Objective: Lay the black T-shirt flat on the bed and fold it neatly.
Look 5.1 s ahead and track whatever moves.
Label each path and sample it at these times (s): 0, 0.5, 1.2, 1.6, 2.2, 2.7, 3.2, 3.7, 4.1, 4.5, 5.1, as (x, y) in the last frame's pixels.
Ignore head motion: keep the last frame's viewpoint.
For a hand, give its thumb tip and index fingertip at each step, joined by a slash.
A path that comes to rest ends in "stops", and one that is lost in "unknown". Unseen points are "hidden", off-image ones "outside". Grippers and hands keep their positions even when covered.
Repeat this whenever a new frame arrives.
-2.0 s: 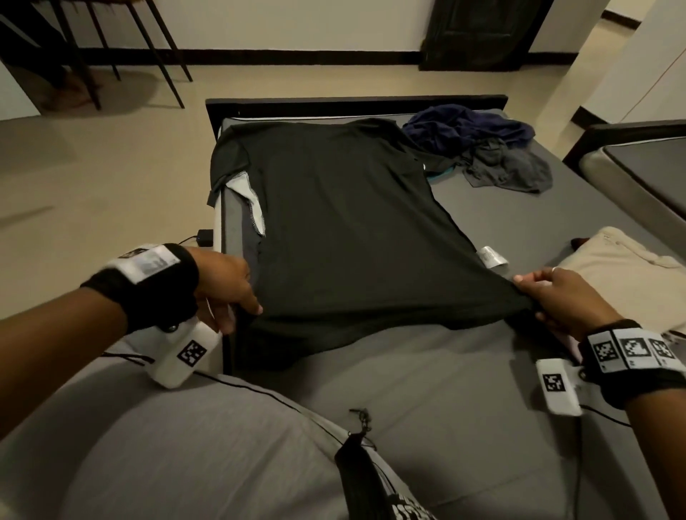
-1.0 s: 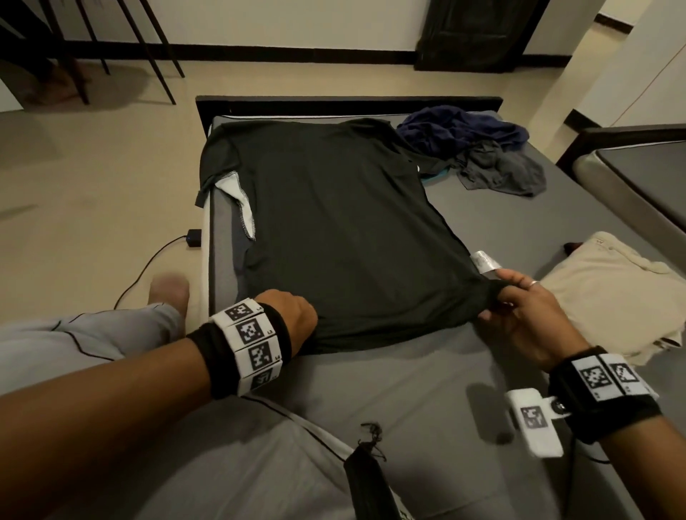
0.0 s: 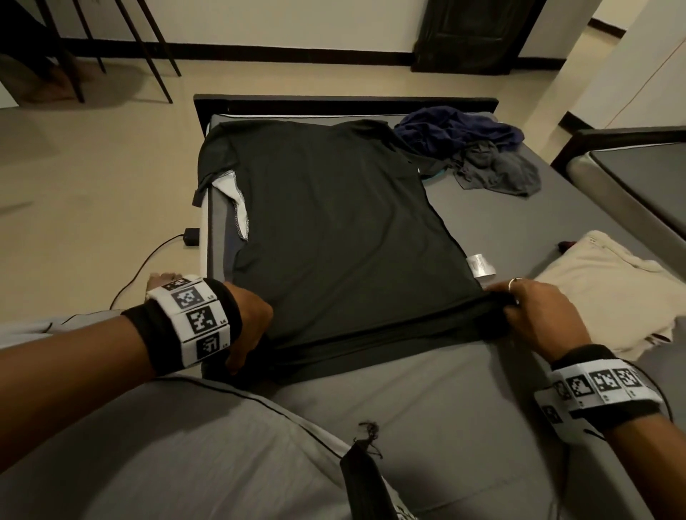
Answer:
left hand: (241, 372)/(240, 357) (259, 349)/(253, 342) (244, 295)/(245, 300) (239, 242)/(208, 245) (228, 244)/(214, 252) (211, 224)/(195, 243) (220, 210)/(210, 214) (224, 221)/(213, 224) (240, 220)/(219, 222) (233, 218)/(229, 216) (239, 216)/(237, 210)
right hand: (501, 303)/(485, 282) (537, 319)/(518, 314) (460, 300)/(455, 300) (234, 370)/(228, 357) (231, 383)/(225, 383) (214, 252)/(199, 261) (194, 213)/(193, 195) (232, 115)/(240, 109) (255, 141)/(292, 143) (277, 136)/(285, 145) (289, 145)/(313, 135)

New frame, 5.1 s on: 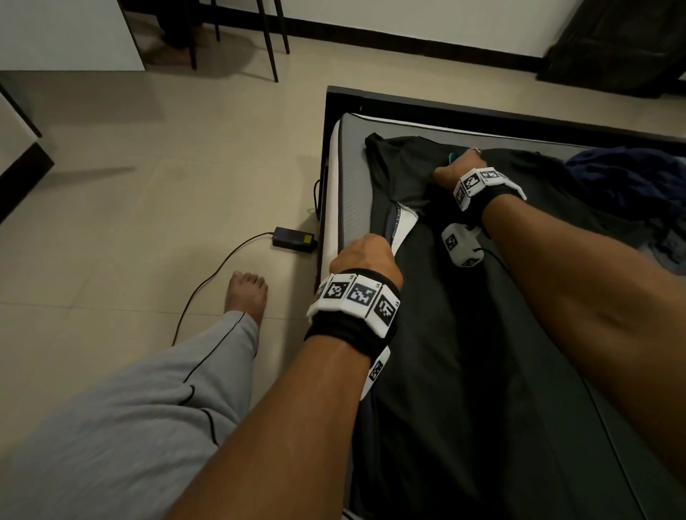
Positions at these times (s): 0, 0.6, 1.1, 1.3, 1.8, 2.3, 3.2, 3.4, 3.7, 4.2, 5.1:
black T-shirt: (493, 300) (518, 341) (504, 356) (518, 358) (527, 344) (530, 339) (544, 344) (531, 330) (526, 321) (521, 314) (540, 321)
left hand: (382, 266)/(377, 254) (397, 281)/(372, 277) (426, 385)/(403, 372) (459, 430)/(447, 367) unknown
right hand: (438, 171)/(469, 161) (391, 248)/(403, 246) (388, 223)/(405, 225) (420, 229)/(416, 233) (406, 209)/(417, 219) (447, 206)/(441, 211) (455, 165)/(458, 168) (430, 177)/(432, 162) (419, 138)/(422, 145) (420, 136)/(431, 126) (450, 191)/(453, 195)

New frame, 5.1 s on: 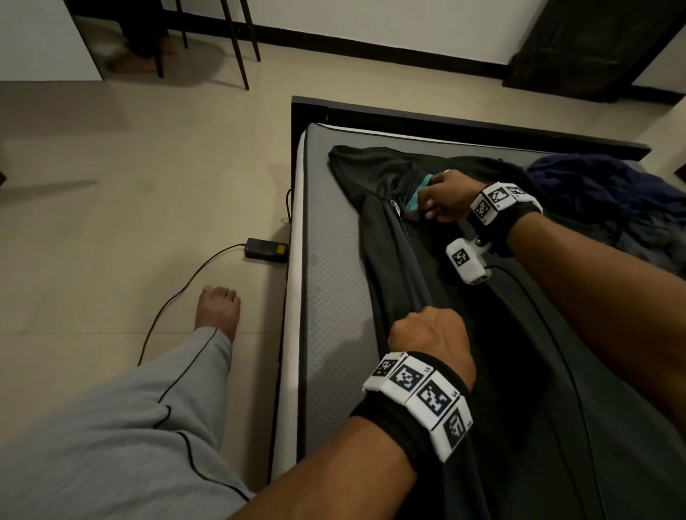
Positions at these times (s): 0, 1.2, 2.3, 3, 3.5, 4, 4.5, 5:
black T-shirt: (504, 327) (505, 332) (514, 344) (517, 332) (511, 335) (503, 332) (496, 329) (481, 325)
left hand: (453, 345)/(450, 347) (464, 330)/(441, 330) (492, 367)/(460, 337) (482, 287)/(471, 287) (473, 289)/(462, 285) (469, 289)/(458, 281) (464, 293)/(457, 286) (476, 220)/(475, 210)
right hand: (415, 200)/(419, 203) (393, 211)/(394, 179) (531, 218)/(534, 223) (525, 173)/(531, 173) (492, 213)/(508, 194) (502, 168)/(504, 178) (454, 186)/(452, 188) (551, 356)/(548, 311)

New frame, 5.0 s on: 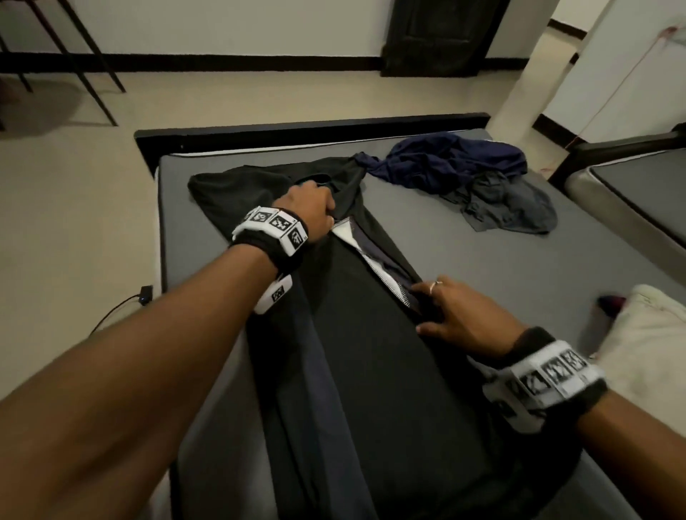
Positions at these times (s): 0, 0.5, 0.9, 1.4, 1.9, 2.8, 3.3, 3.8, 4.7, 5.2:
black T-shirt: (359, 316) (353, 311) (352, 320) (364, 362) (368, 338) (361, 346) (356, 352) (359, 358) (354, 322) (342, 313)
left hand: (333, 220)/(331, 210) (306, 186)/(293, 168) (293, 177)/(285, 169) (410, 381)/(434, 363) (466, 438)/(461, 425) (453, 465)/(442, 405) (401, 373)/(413, 338) (395, 324)/(402, 320) (315, 261)/(313, 243) (321, 247)/(304, 229)
right hand: (416, 328)/(409, 287) (493, 393)/(513, 393) (479, 419)/(473, 421) outside/(491, 429) (563, 483)/(556, 480) outside/(486, 500) (439, 519)/(436, 450) (455, 514)/outside (278, 205)/(308, 180) (297, 189)/(308, 189)

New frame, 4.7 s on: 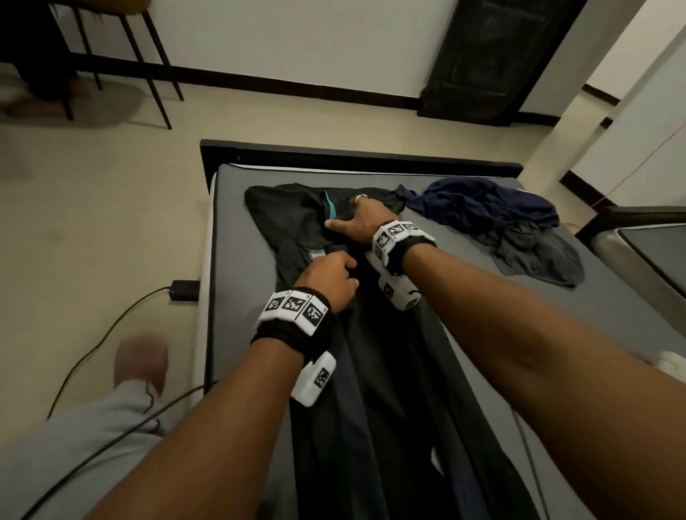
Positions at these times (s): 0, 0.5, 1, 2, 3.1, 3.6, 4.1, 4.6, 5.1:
black T-shirt: (381, 343) (368, 333) (372, 338) (378, 350) (367, 330) (366, 331) (367, 330) (362, 327) (366, 350)
left hand: (354, 280)/(352, 263) (360, 268)/(344, 248) (354, 269)/(343, 249) (379, 309)/(383, 298) (331, 287)/(322, 245) (329, 291)/(331, 256) (331, 291)/(327, 259) (332, 290)/(309, 250) (335, 349)/(323, 326)
right hand: (326, 223)/(353, 204) (342, 211)/(352, 212) (359, 206)/(356, 212) (367, 282)/(371, 252) (329, 210)/(343, 210) (325, 213)/(342, 198) (301, 200)/(301, 200) (310, 251)/(302, 243) (374, 384)/(357, 343)

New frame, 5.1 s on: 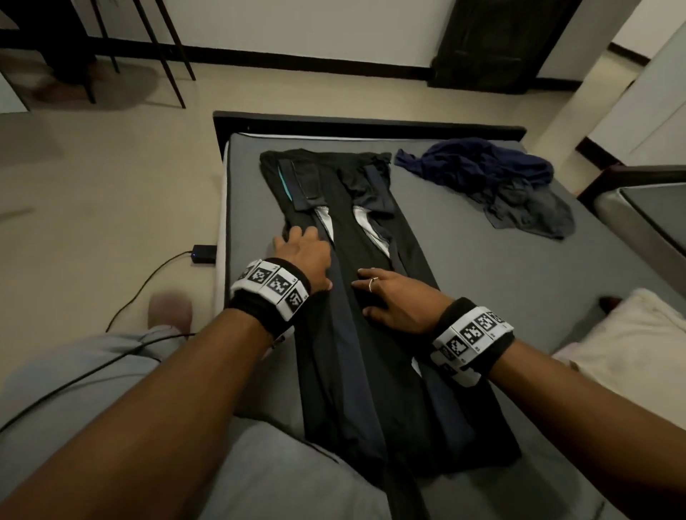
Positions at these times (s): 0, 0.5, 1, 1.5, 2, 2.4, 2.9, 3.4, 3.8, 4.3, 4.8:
black T-shirt: (359, 284) (368, 304) (370, 298) (368, 276) (353, 257) (354, 257) (358, 262) (354, 259) (365, 267) (395, 333) (374, 283)
left hand: (332, 283)/(322, 265) (385, 439)/(344, 408) (357, 478)/(358, 429) (346, 359)/(343, 362) (319, 276)/(322, 254) (327, 383)/(326, 328) (333, 381)/(331, 331) (331, 357)/(342, 302) (342, 357)/(341, 351) (344, 356)/(338, 361) (307, 227)/(306, 235)
right hand: (365, 311)/(352, 280) (436, 419)/(430, 368) (445, 471)/(437, 410) (467, 372)/(451, 364) (423, 271)/(415, 246) (429, 321)/(436, 290) (442, 314)/(447, 278) (426, 346)/(403, 296) (453, 341)/(437, 344) (485, 333)/(475, 341) (426, 212)/(414, 219)

